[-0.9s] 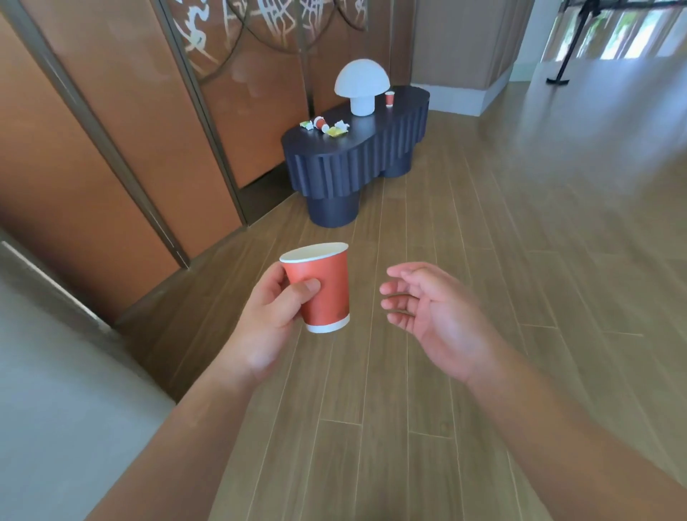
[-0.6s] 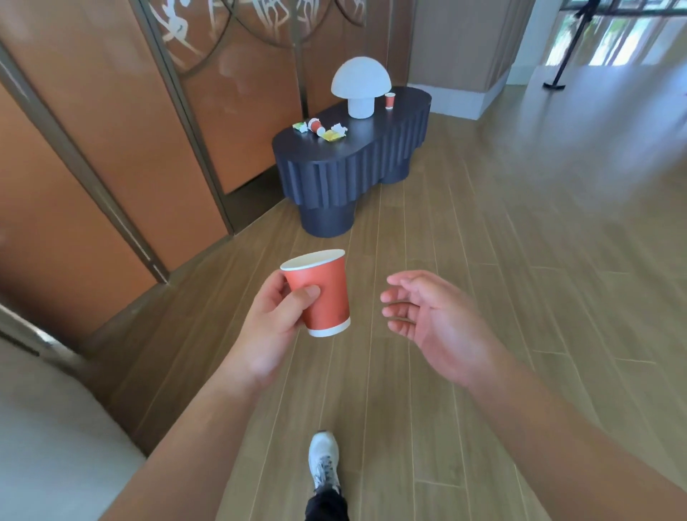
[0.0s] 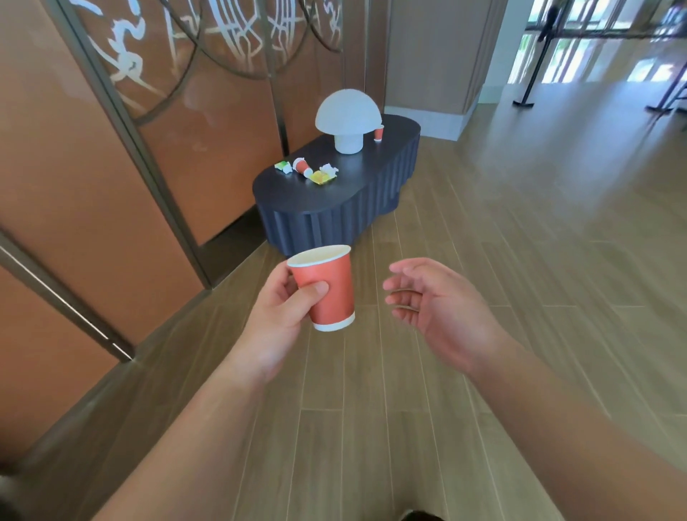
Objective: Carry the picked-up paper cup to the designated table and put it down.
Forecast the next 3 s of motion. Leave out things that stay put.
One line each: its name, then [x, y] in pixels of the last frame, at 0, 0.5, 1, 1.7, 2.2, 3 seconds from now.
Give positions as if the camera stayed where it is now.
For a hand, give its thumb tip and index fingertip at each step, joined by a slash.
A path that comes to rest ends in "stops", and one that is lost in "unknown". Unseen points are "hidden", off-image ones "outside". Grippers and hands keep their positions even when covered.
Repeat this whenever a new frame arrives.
red paper cup: [324, 288] [325, 195] [337, 131] [306, 114] [295, 124] [298, 167]
left hand: [325, 289]/[320, 261] [325, 192]/[320, 185] [343, 131]/[331, 123] [311, 117]/[301, 110] [302, 129]/[291, 120] [306, 173]/[294, 164]
right hand: [404, 274]/[389, 270] [369, 181]/[360, 182] [378, 123]/[371, 125] [327, 103]/[324, 107] [315, 110]/[312, 115] [312, 148]/[309, 150]

